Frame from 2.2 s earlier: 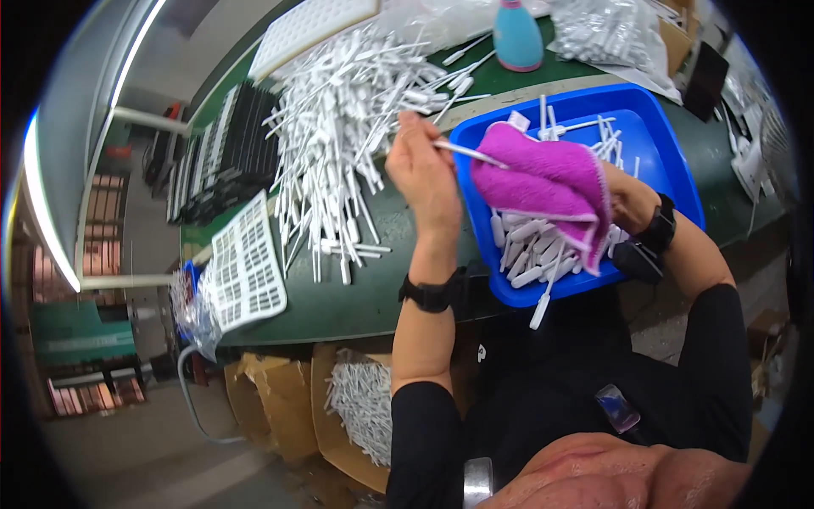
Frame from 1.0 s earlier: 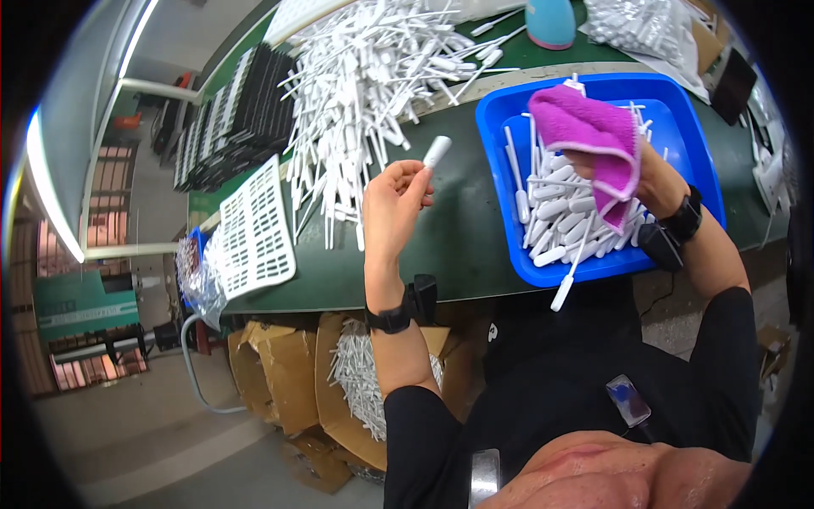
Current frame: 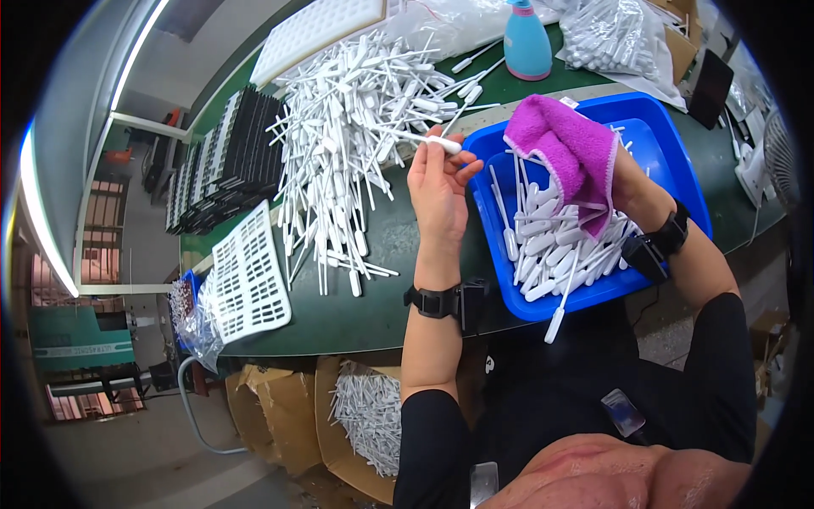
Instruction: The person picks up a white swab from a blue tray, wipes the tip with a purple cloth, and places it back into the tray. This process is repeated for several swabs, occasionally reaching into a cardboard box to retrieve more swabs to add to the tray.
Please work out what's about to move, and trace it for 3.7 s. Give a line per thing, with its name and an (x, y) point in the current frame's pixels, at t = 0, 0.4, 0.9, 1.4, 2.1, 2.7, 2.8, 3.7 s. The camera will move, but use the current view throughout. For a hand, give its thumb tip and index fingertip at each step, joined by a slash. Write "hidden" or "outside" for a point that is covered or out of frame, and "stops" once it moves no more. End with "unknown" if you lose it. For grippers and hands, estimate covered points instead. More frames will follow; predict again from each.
purple cloth: (567, 153) (570, 151) (562, 141) (614, 147) (572, 204) (615, 226) (615, 207) (546, 198)
white plastic swab: (425, 139) (451, 140) (552, 109) (599, 220) (490, 162) (498, 160) (519, 186) hidden
left hand: (431, 141)/(440, 130) (458, 143)/(467, 135) (538, 148)/(537, 148) (599, 208)/(607, 211) (445, 128)/(470, 141) (438, 119)/(455, 137) (471, 130)/(472, 147) (453, 179)/(466, 185)
right hand: (565, 121)/(537, 123) (572, 121)/(545, 121) (571, 110)/(541, 112) (611, 95)/(613, 121) (548, 188)/(520, 166) (585, 188)/(556, 187) (592, 179)/(568, 170) (538, 150)/(512, 150)

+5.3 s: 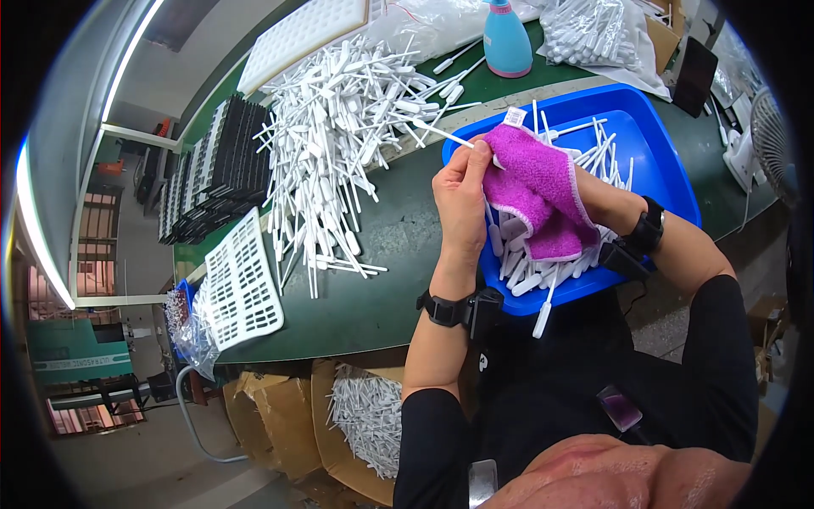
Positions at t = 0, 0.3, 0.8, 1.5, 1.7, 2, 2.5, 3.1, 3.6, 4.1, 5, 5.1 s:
purple cloth: (534, 188) (536, 187) (532, 194) (586, 148) (611, 109) (615, 118) (589, 140) (589, 139) (565, 115) (591, 139) (555, 184) (556, 175)
white plastic swab: (466, 144) (468, 140) (478, 147) (546, 180) (564, 190) (501, 173) (501, 173) (501, 173) hidden hidden hidden hidden
white plastic swab: hidden hidden hidden hidden hidden (344, 229) (360, 232) (442, 107) (451, 101) (595, 191) (472, 160) (465, 159)
left hand: (481, 144)/(497, 144) (486, 146)/(502, 146) (480, 143)/(502, 153) (569, 178)/(578, 201) (569, 218)/(556, 227) (461, 203)/(444, 204) (368, 250)/(351, 253) (435, 141)/(446, 131) (456, 140)/(470, 132) (579, 179)/(593, 207) (447, 126)/(472, 143) (426, 126)/(458, 133)
right hand: (516, 159)/(501, 168) (518, 161)/(504, 169) (512, 150)/(493, 162) (592, 107)/(567, 115) (618, 67)/(618, 85) (616, 66)/(621, 83) (576, 94)/(584, 108) (576, 87)/(584, 113) (584, 81)/(551, 77) (598, 81)/(584, 96) (546, 163)/(517, 150) (548, 171)/(519, 158)

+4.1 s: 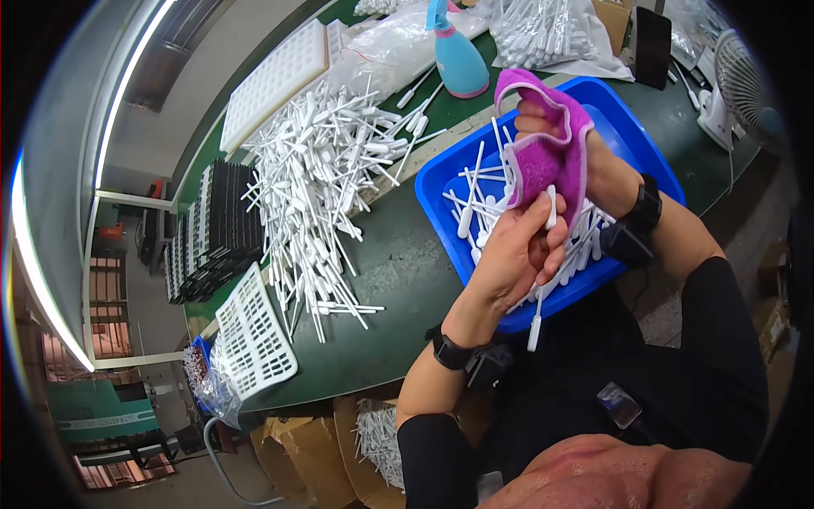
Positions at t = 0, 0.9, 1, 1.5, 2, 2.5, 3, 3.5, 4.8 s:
purple cloth: (549, 146) (524, 198) (524, 189) (532, 142) (531, 155) (517, 169) (495, 167) (535, 124) (509, 206)
white plastic swab: (552, 204) (426, 202) (419, 202) (445, 211) hidden hidden hidden hidden hidden
white plastic swab: hidden hidden hidden hidden hidden (397, 173) (486, 138) (519, 178) (421, 186)
left hand: (543, 190)/(562, 215) (404, 168)/(433, 179) (385, 172)/(417, 172) (407, 180)/(432, 185) (321, 241)/(316, 252) (350, 191)/(372, 179) (457, 171)/(465, 176) (501, 183)/(522, 202) (386, 179)/(411, 173)
right hand: (546, 84)/(534, 105) (510, 180)/(483, 172) (515, 187)/(486, 178) (530, 146)/(500, 111) (522, 141)/(499, 147) (496, 124)/(470, 132) (485, 169)/(464, 178) (531, 81)/(502, 90) (484, 208)/(468, 202)

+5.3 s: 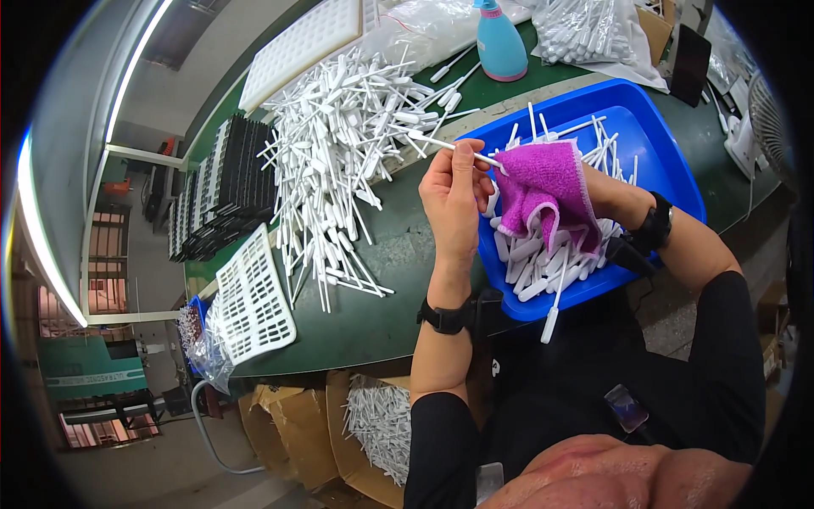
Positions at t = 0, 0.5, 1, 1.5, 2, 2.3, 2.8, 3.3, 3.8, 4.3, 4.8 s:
purple cloth: (544, 195) (546, 196) (594, 118) (576, 144) (546, 153) (537, 151) (600, 119) (545, 156) (519, 192) (541, 175) (540, 180)
white plastic swab: hidden hidden hidden hidden (440, 153) (521, 111) (567, 188) (511, 175) (453, 166) (471, 144) (476, 145)
left hand: (461, 144)/(482, 150) (429, 151)/(453, 153) (451, 195)/(451, 200) (353, 238)/(344, 248) (384, 154)/(388, 138) (496, 137)/(502, 136) (559, 193)/(568, 207) (462, 150)/(475, 166) (415, 147)/(436, 147) (474, 145)/(486, 142) (480, 145)/(493, 145)

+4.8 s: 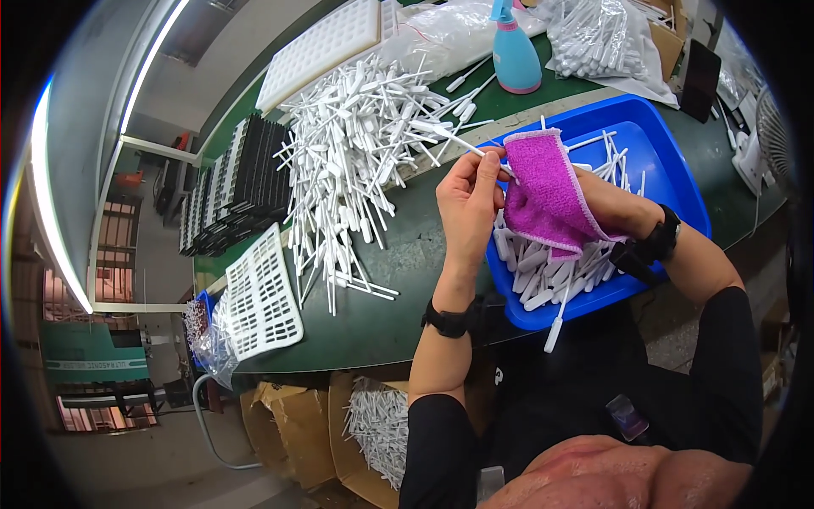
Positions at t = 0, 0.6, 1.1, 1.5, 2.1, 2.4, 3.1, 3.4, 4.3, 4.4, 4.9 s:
purple cloth: (547, 191) (603, 121) (584, 155) (579, 159) (557, 171) (533, 180) (442, 208) (437, 207) (508, 173) (512, 177) (559, 169)
black smartphone: (700, 80) (700, 80) (700, 80) (700, 80) (700, 80) (700, 80) (694, 77) (702, 85) (712, 126) stops
white plastic swab: (486, 155) (500, 172) hidden hidden hidden hidden hidden hidden hidden hidden hidden
white plastic swab: hidden hidden hidden (367, 263) (380, 254) hidden hidden hidden (404, 255) (404, 255) (404, 222)
left hand: (490, 156)/(503, 156) (495, 170)/(504, 183) (352, 236)/(343, 247) (364, 236)/(363, 230) (376, 230)/(356, 218) (467, 217)/(447, 186) (409, 201)/(421, 204) (407, 201)/(415, 208) (481, 181)/(491, 179) (461, 184)/(468, 178) (412, 226)/(400, 233)
right hand: (534, 181)/(516, 178) (588, 112)/(567, 92) (564, 143)/(541, 112) (554, 154)/(532, 119) (544, 156)/(526, 145) (534, 207)/(502, 185) (675, 76)/(720, 85) (690, 101)/(718, 93) (554, 139)/(528, 160) (559, 120)/(531, 138) (556, 194)/(529, 158)

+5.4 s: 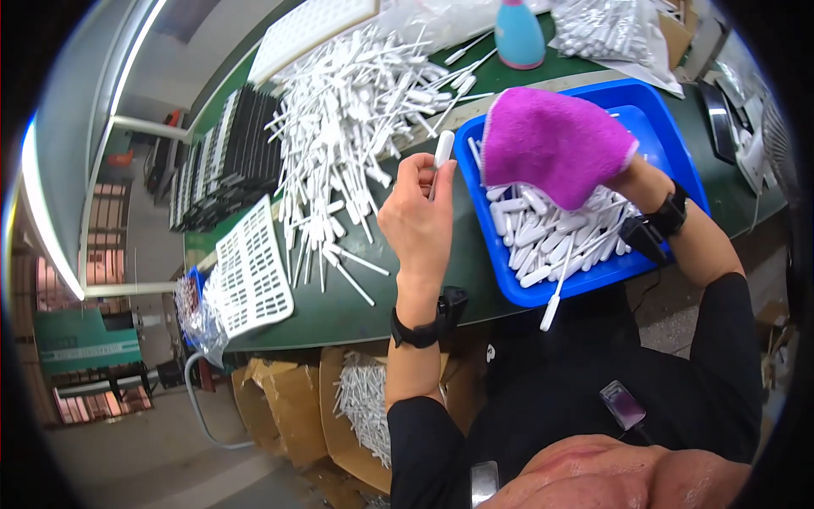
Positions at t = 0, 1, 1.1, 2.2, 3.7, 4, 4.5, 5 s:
purple cloth: (553, 143) (584, 152) (584, 152) (560, 151) (562, 155) (568, 159) (589, 186) (585, 191)
white plastic swab: (439, 165) (549, 146) (549, 146) (501, 160) (514, 184) (509, 192) (524, 167) (518, 172)
left hand: (448, 170)/(433, 170) (547, 156)/(535, 150) (546, 155)/(534, 149) (499, 168)/(497, 141) (490, 179)/(503, 168) (494, 183)/(507, 169) (506, 169)/(519, 143) (492, 164)/(515, 155)
right hand: (562, 174)/(523, 116) (547, 156)/(507, 125) (543, 157)/(504, 119) (540, 175)/(520, 149) (551, 176)/(530, 152) (546, 183)/(524, 160) (555, 179)/(532, 177) (552, 182)/(526, 177)

